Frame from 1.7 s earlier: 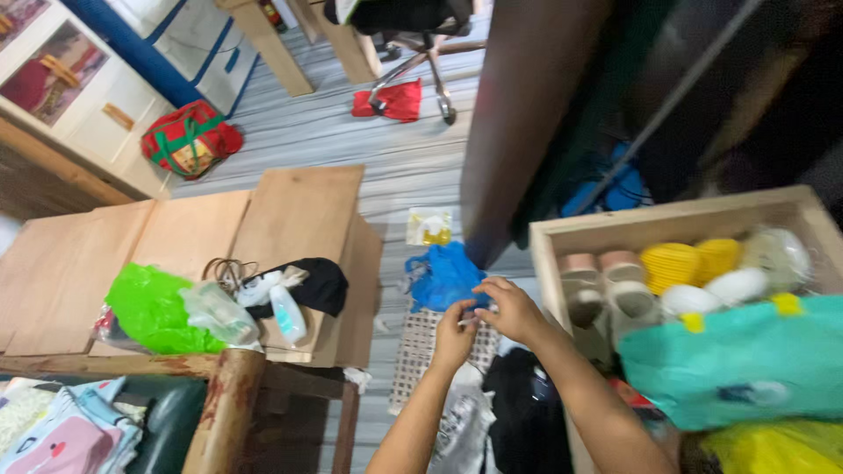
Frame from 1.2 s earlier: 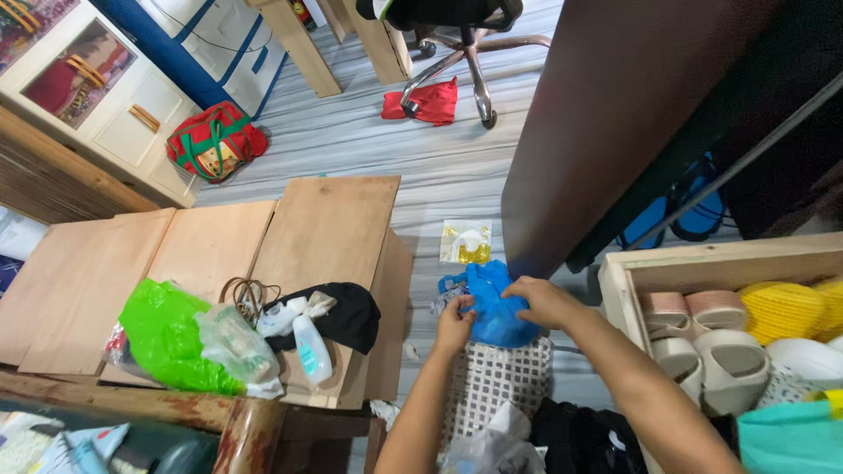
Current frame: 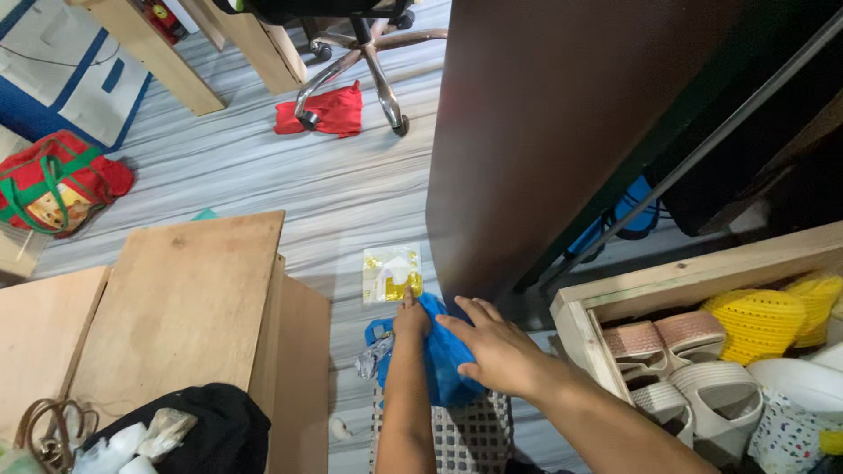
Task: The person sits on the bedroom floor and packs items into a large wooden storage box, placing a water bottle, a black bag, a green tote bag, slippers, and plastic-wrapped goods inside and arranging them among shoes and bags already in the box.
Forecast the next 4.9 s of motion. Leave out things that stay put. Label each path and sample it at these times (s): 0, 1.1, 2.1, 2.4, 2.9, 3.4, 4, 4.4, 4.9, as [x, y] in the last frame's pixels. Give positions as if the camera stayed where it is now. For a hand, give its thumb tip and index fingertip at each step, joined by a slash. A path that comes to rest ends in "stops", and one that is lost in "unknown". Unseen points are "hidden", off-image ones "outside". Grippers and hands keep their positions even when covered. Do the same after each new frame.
yellow and white plastic packet: [393, 274] [490, 411] outside outside outside outside hidden hidden hidden
left hand: [425, 314]/[415, 299] outside/[436, 455] outside outside outside outside outside/[759, 433] outside outside
right hand: [462, 371]/[438, 315] [514, 377]/[495, 339] outside outside outside outside outside outside outside

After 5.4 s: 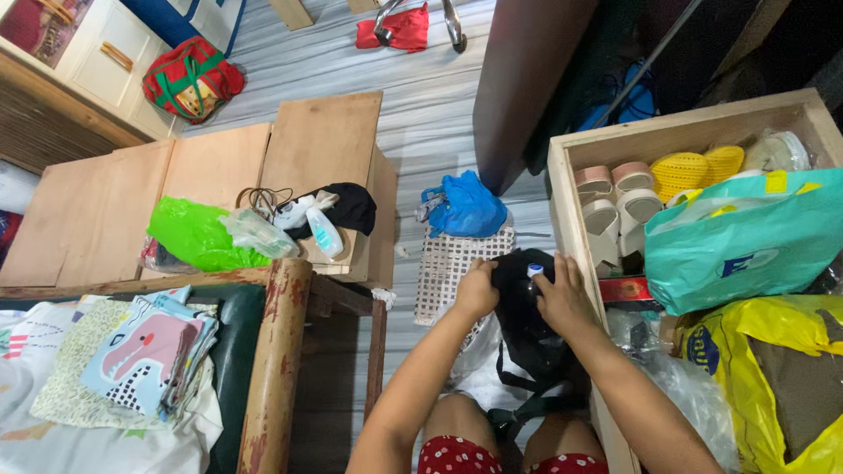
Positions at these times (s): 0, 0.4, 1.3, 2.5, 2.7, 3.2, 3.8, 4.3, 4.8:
black fabric bag: [529, 316] [508, 319] [480, 295] [468, 269] [489, 271] outside [728, 398] [708, 380] [740, 299]
water bottle with blue and white cap: [535, 279] [517, 308] [486, 281] [451, 242] [480, 250] [565, 275] [694, 312] [704, 309] [711, 264]
left hand: [487, 285]/[494, 261] [461, 308]/[467, 280] [470, 318]/[465, 283] [428, 262]/[412, 236] [426, 232]/[388, 185] [653, 176]/[659, 156] [683, 256]/[675, 236] [668, 271]/[663, 254] [670, 216]/[669, 198]
right hand: [541, 297]/[536, 274] [551, 293]/[539, 279] [521, 269]/[499, 254] [503, 266]/[518, 267] [546, 238]/[552, 243] outside [776, 417]/[745, 404] [698, 378]/[760, 341] [736, 312]/[746, 288]

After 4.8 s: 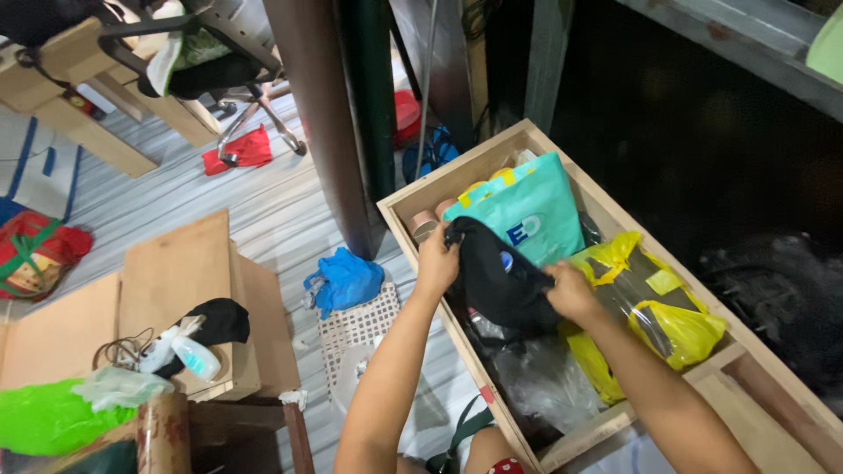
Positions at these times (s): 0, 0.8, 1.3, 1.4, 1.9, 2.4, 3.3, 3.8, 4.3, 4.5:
black fabric bag: [501, 279] [499, 299] [511, 306] [513, 306] [484, 309] [483, 303] [495, 304] [495, 307] [497, 292] [497, 292]
water bottle with blue and white cap: [506, 262] [508, 271] [489, 269] [485, 269] [467, 266] hidden hidden hidden hidden hidden
left hand: [457, 238]/[452, 225] [480, 238]/[464, 205] [508, 264]/[500, 252] [499, 264]/[489, 255] [454, 264]/[450, 252] [460, 270]/[469, 236] [496, 293]/[494, 267] [485, 265]/[478, 251] [488, 238]/[477, 237] [479, 232]/[477, 237]
right hand: [544, 290]/[542, 271] [525, 308]/[528, 307] [542, 317]/[545, 296] [544, 312]/[550, 289] [476, 269]/[473, 262] [463, 279]/[460, 276] [523, 303]/[517, 280] [500, 294]/[499, 283] [569, 201]/[581, 190] [564, 198]/[575, 199]

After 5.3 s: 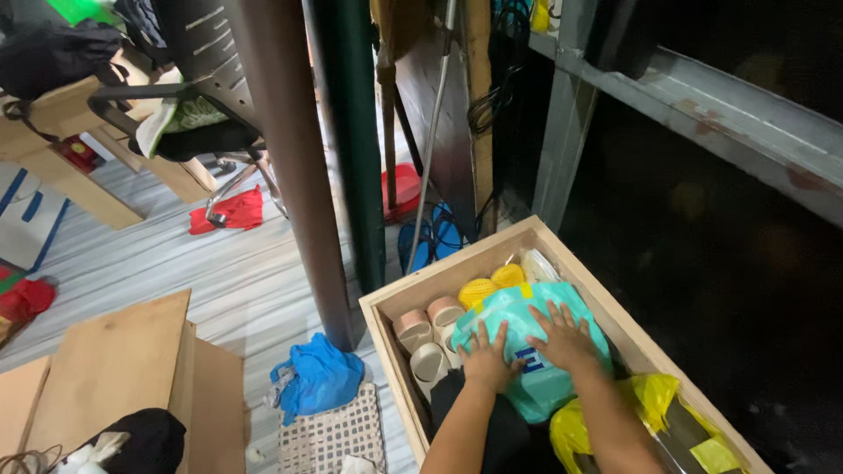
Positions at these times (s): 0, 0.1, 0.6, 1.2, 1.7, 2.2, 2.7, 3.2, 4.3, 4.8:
teal tote bag with yellow handles: [533, 345] [533, 346] [542, 328] [544, 350] stops
pair of light green slippers: outside outside outside outside [639, 241] [420, 352] [489, 294] [492, 303] [494, 294] [491, 296]
left hand: [525, 364]/[504, 320] [522, 365]/[501, 320] [561, 351]/[552, 307] [840, 473]/outside [489, 360]/[439, 297] [383, 356]/[357, 334] [441, 352]/[417, 315] [452, 324]/[441, 295] [485, 330]/[466, 300] [482, 330]/[463, 300]
right hand: [527, 339]/[531, 305] [527, 342]/[531, 308] [593, 330]/[599, 303] outside [632, 345]/[627, 330] [440, 358]/[430, 341] [483, 306]/[496, 278] [482, 302]/[504, 275] [509, 299]/[529, 280] [477, 293]/[486, 263]

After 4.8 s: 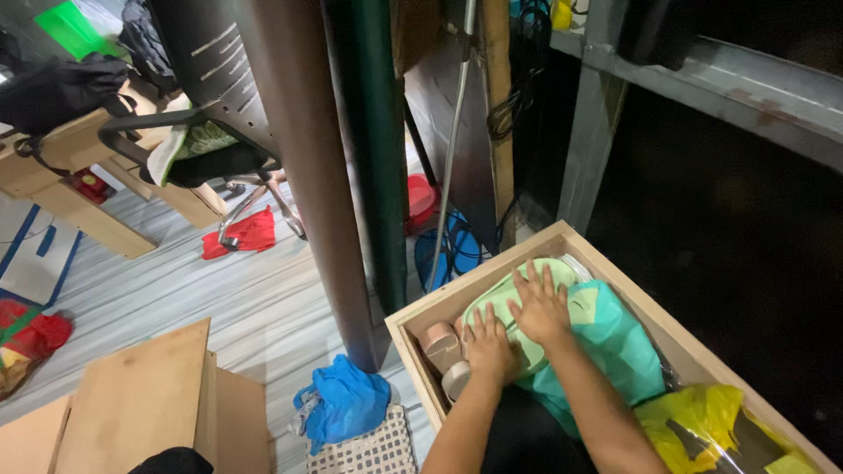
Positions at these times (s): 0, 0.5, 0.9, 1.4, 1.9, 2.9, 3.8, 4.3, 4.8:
pair of light green slippers: [524, 305] [520, 318] [500, 345] stops
left hand: [519, 343]/[495, 312] [493, 355]/[475, 323] [333, 427]/[314, 414] outside/[345, 473] outside outside outside outside outside
right hand: [511, 304]/[518, 272] [507, 305]/[518, 273] [359, 389]/[357, 373] [345, 454]/[343, 435] outside/[348, 442] outside outside outside outside

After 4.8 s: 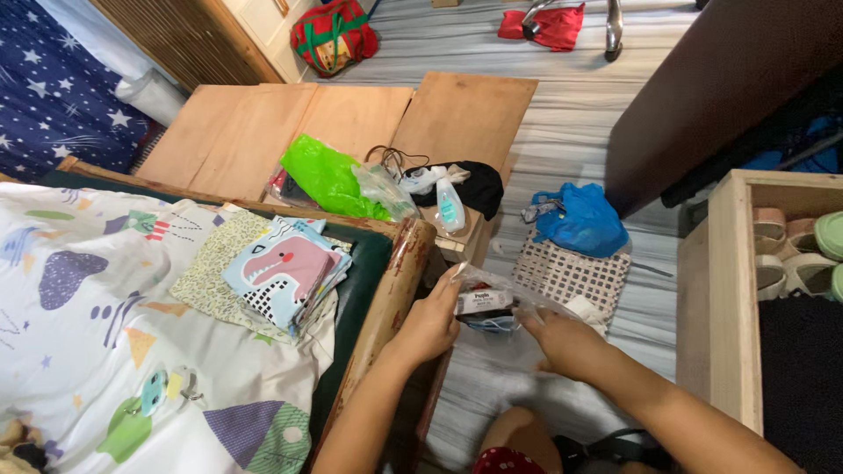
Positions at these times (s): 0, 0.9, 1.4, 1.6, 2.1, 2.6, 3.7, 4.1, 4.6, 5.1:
clear plastic bag of small items: [498, 323] [491, 356] [496, 296] [515, 297] [533, 276] [526, 245] [553, 334] stops
bright green plastic bag: [327, 176] [327, 176] [327, 176] [327, 176] [327, 176] [327, 176] [343, 145] [324, 125] [547, 155] outside
item wrapped in translucent plastic: [385, 191] [385, 191] [385, 191] [385, 191] [385, 191] [385, 191] [399, 160] [440, 123] [672, 182] outside
left hand: [448, 316]/[459, 278] [463, 350]/[482, 305] [429, 299]/[434, 258] [435, 299]/[455, 264] [462, 265]/[478, 247] [489, 263]/[495, 245] [397, 173]/[376, 148] [357, 139]/[308, 131] [663, 224]/[613, 159] outside
right hand: [542, 372]/[515, 305] [502, 338]/[496, 316] [566, 324]/[563, 319] [596, 290]/[592, 288] [596, 245]/[594, 242] [562, 223]/[559, 220] [410, 202]/[407, 192] [468, 171]/[470, 172] [685, 244]/[667, 246] outside

